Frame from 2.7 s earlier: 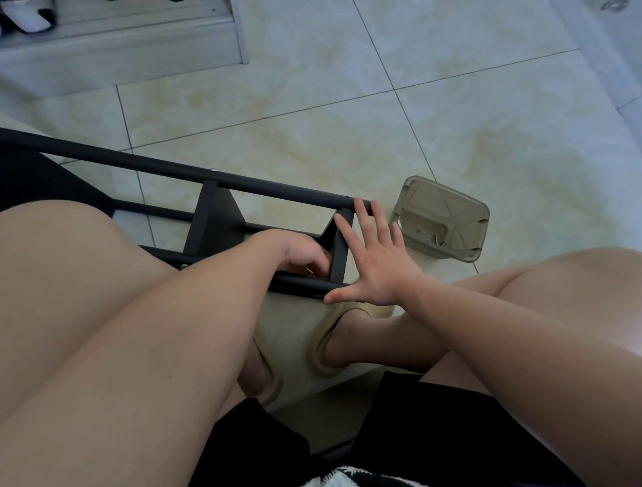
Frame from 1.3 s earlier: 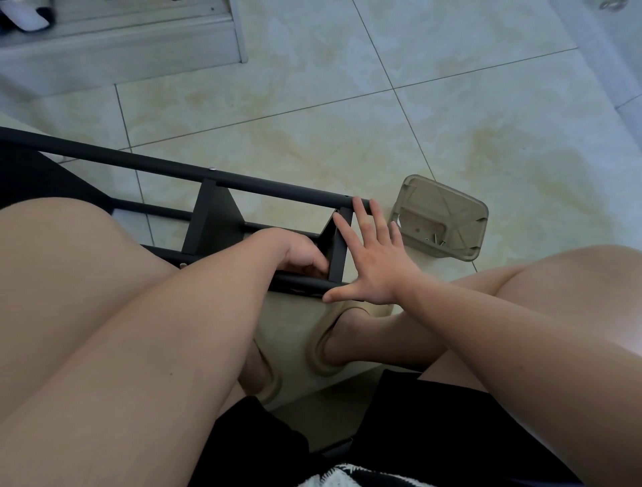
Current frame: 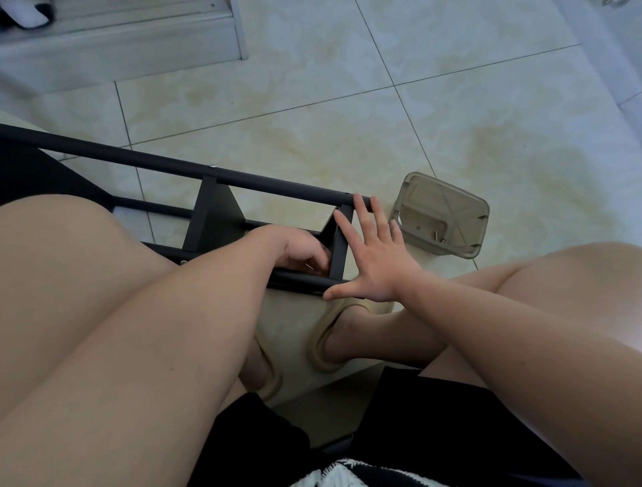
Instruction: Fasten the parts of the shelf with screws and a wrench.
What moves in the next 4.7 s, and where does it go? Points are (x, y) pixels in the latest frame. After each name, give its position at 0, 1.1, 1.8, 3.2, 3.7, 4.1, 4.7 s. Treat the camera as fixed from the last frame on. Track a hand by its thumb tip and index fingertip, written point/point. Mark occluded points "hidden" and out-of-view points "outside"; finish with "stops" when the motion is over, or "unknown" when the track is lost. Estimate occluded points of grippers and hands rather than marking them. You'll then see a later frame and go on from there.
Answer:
black shelf frame: (210, 213) (210, 213) (209, 213) (229, 185) (216, 169) (222, 198) (224, 190)
left hand: (323, 274)/(335, 279) (324, 276)/(331, 276) (319, 277)/(331, 281) (281, 166)/(261, 161) (242, 87)/(238, 86) (247, 102)/(241, 99) (265, 98)/(256, 77)
right hand: (322, 294)/(338, 210) (321, 294)/(337, 211) (322, 294)/(338, 211) (335, 215)/(331, 144) (298, 113)/(285, 51) (278, 119)/(284, 83) (311, 115)/(315, 85)

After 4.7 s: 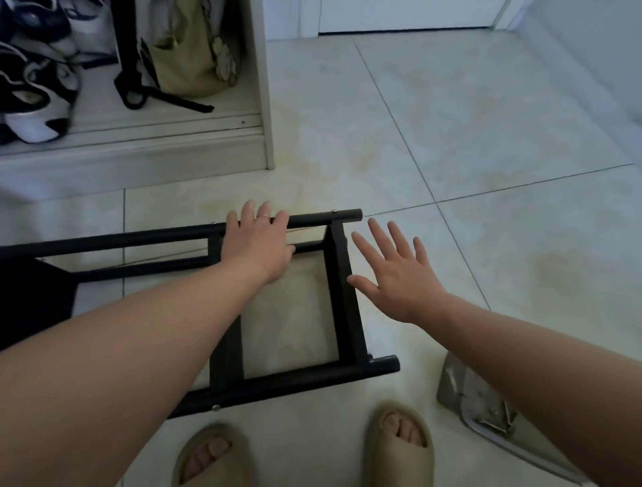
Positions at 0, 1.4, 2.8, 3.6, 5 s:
black shelf frame: (227, 326) (220, 280) (220, 280) (211, 276) (216, 268)
silver screw: hidden hidden (408, 370) (381, 373) (377, 349)
left hand: (292, 241)/(282, 213) (466, 415)/(461, 409) (349, 337)/(321, 342) (367, 326)/(354, 348) (371, 314)/(361, 337)
right hand: (351, 273)/(356, 230) (506, 425)/(502, 424) (417, 378)/(423, 376) (388, 387)/(392, 387) (383, 365)/(386, 364)

